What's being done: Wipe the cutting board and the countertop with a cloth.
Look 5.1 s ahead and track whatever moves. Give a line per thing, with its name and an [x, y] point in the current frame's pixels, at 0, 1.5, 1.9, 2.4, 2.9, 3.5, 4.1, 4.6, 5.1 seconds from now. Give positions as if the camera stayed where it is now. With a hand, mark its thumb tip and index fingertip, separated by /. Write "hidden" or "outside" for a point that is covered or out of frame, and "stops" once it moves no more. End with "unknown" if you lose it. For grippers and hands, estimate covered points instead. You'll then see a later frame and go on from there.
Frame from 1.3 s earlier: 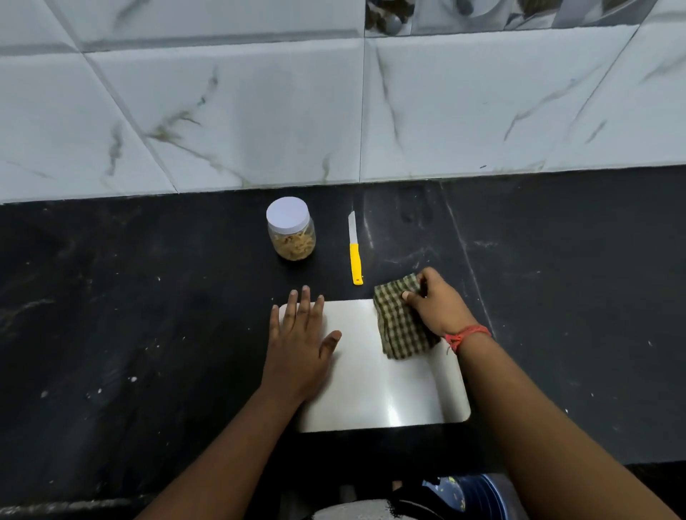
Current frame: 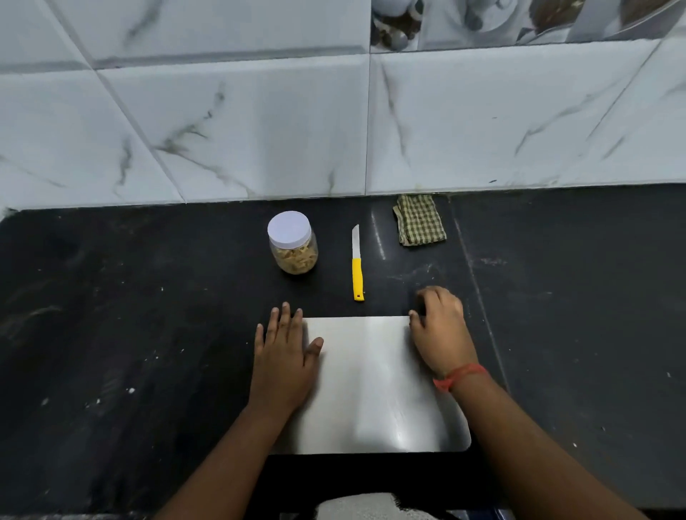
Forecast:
green checkered cloth: [419, 220] [419, 220] [419, 220] [419, 220] [414, 220] [409, 253] [360, 360] [346, 361] [309, 403]
steel cutting board: [367, 385] [173, 395] [168, 399] [149, 397] stops
left hand: [316, 336]/[297, 311] [72, 385]/[84, 376] [115, 387]/[99, 379] [300, 323]/[285, 292] [358, 303]/[343, 276] [345, 325]/[328, 294] [297, 373]/[290, 335] [281, 405]/[277, 369] [264, 385]/[256, 352]
right hand: [416, 313]/[419, 297] [256, 349]/[258, 345] [249, 351]/[255, 341] [368, 279]/[368, 276] [430, 211]/[446, 207] [420, 237]/[417, 237] [365, 360]/[385, 331] [338, 390]/[352, 350] [297, 462]/[289, 412]

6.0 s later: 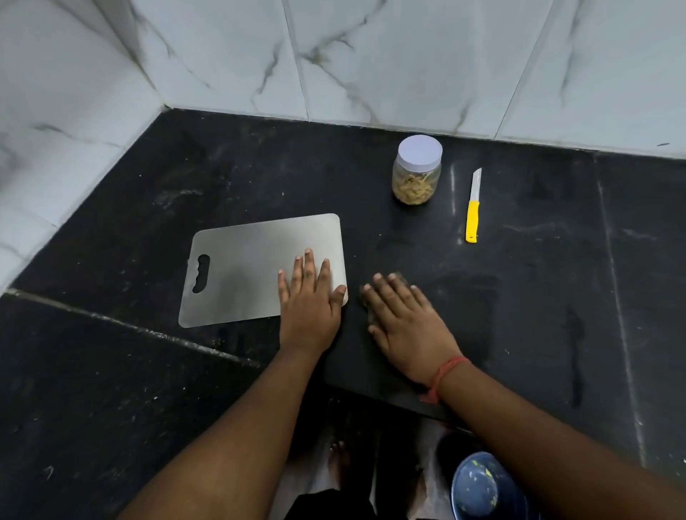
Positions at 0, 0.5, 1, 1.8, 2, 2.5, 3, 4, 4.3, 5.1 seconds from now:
green checkered cloth: [375, 295] [364, 260] [364, 254] [392, 334] [407, 335] [420, 358] [530, 388] [590, 367] [577, 354] [516, 281]
left hand: [338, 285]/[323, 262] [338, 284]/[325, 260] [341, 284]/[333, 262] [340, 304]/[332, 276] [345, 305]/[336, 274] [385, 329]/[381, 290] [452, 351]/[446, 309] [465, 351]/[456, 308] [463, 349]/[455, 307] [461, 337]/[453, 301]
right hand: [374, 324]/[372, 286] [364, 283]/[362, 251] [360, 279]/[361, 247] [370, 357]/[385, 317] [389, 358]/[399, 319] [407, 380]/[420, 338] [498, 389]/[527, 359] [569, 385]/[592, 350] [551, 367]/[577, 336] [496, 302]/[514, 274]

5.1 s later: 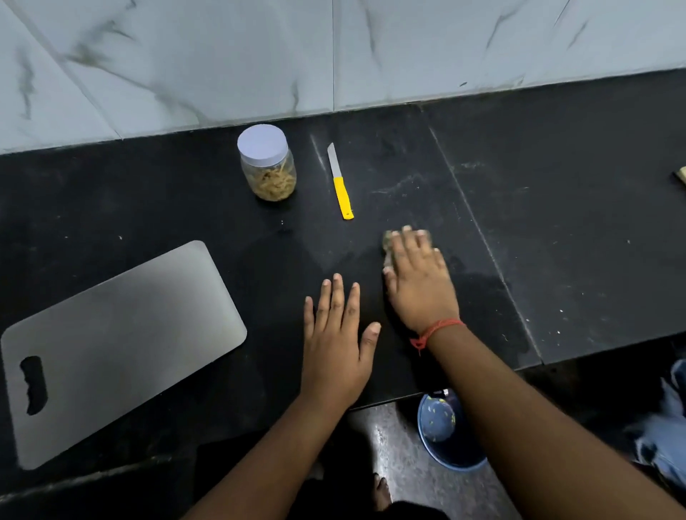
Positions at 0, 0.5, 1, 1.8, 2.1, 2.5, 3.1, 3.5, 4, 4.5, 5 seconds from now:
green checkered cloth: [399, 244] [457, 232] [447, 209] [360, 235] [310, 243] [300, 237] [404, 202] [388, 216] [409, 212] [429, 201] [421, 216]
left hand: [373, 319]/[353, 285] [375, 294]/[358, 261] [375, 295]/[354, 262] [368, 292]/[350, 257] [359, 283]/[334, 249] [335, 275]/[307, 246] [344, 276]/[319, 251] [349, 277]/[322, 251] stops
right hand: [391, 268]/[396, 236] [450, 253]/[459, 221] [439, 229]/[444, 199] [359, 268]/[351, 233] [318, 280]/[299, 244] [307, 274]/[289, 240] [403, 224]/[402, 195] [389, 244]/[383, 209] [404, 236]/[401, 204] [426, 222]/[428, 191] [420, 239]/[419, 206]

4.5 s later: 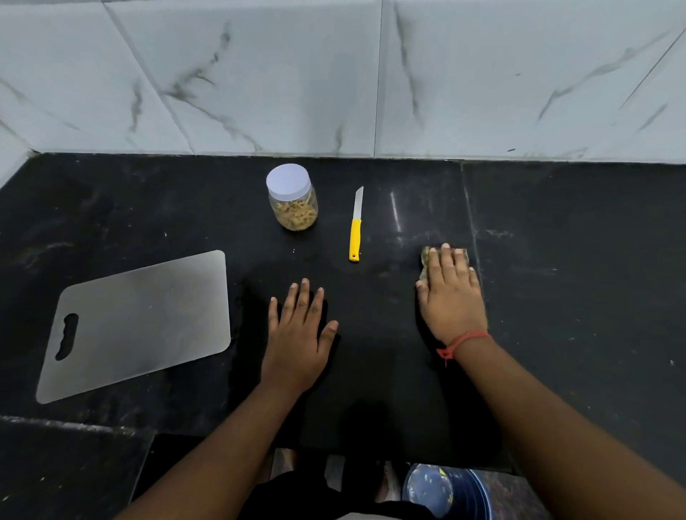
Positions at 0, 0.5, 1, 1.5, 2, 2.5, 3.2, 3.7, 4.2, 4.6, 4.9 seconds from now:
green checkered cloth: [435, 262] [422, 274] [396, 282] [407, 299] [419, 236] [410, 184] stops
steel cutting board: [138, 323] [138, 323] [138, 323] [138, 323] [138, 323] [138, 323] [138, 323] [142, 322] [142, 322] [151, 325] [225, 331]
left hand: [331, 319]/[317, 288] [331, 320]/[320, 289] [330, 320]/[320, 289] [341, 299]/[335, 265] [355, 286]/[350, 256] [355, 274]/[344, 247] [275, 291]/[265, 260] [103, 334]/[81, 315] [43, 318]/[58, 320] [53, 316]/[64, 322] [130, 313]/[141, 311]
right hand: [427, 281]/[437, 251] [414, 297]/[422, 264] [388, 305]/[393, 270] [413, 290]/[426, 278] [428, 224]/[431, 222] [425, 168]/[430, 160] [315, 274]/[316, 253] [213, 307]/[226, 296] [218, 298]/[219, 302] [221, 307]/[207, 305] [305, 321]/[293, 317]

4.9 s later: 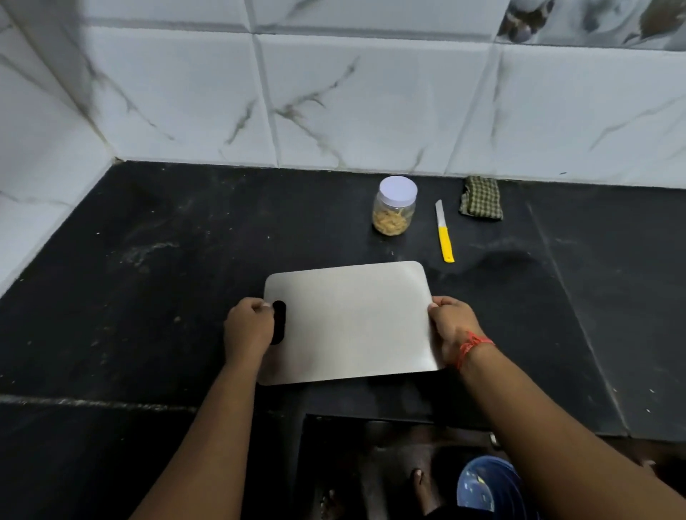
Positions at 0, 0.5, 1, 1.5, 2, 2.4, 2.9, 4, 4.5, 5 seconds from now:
steel cutting board: [349, 322] [456, 331] [460, 338] stops
small jar with white lid: [393, 206] [393, 206] [393, 206] [393, 206] [393, 206] [393, 206] [396, 202] [469, 277] stops
yellow-handled knife: [444, 232] [444, 232] [444, 232] [444, 232] [444, 232] [444, 232] [442, 229] [487, 249] [479, 259] [478, 259]
left hand: [264, 305]/[267, 304] [381, 309]/[380, 307] [390, 310]/[388, 311] [392, 305]/[388, 309] [409, 280]/[388, 263] [403, 229]/[363, 211] [412, 223]/[379, 190] [478, 306]/[457, 257] [476, 304]/[456, 266] [468, 304]/[448, 271]
right hand: [430, 310]/[419, 307] [551, 323]/[538, 322] [553, 329]/[556, 327] [543, 326]/[552, 325] [496, 295]/[502, 284] [449, 250]/[460, 242] [453, 243]/[456, 239] [528, 259]/[514, 250] [522, 261]/[505, 252] [518, 257]/[512, 235]

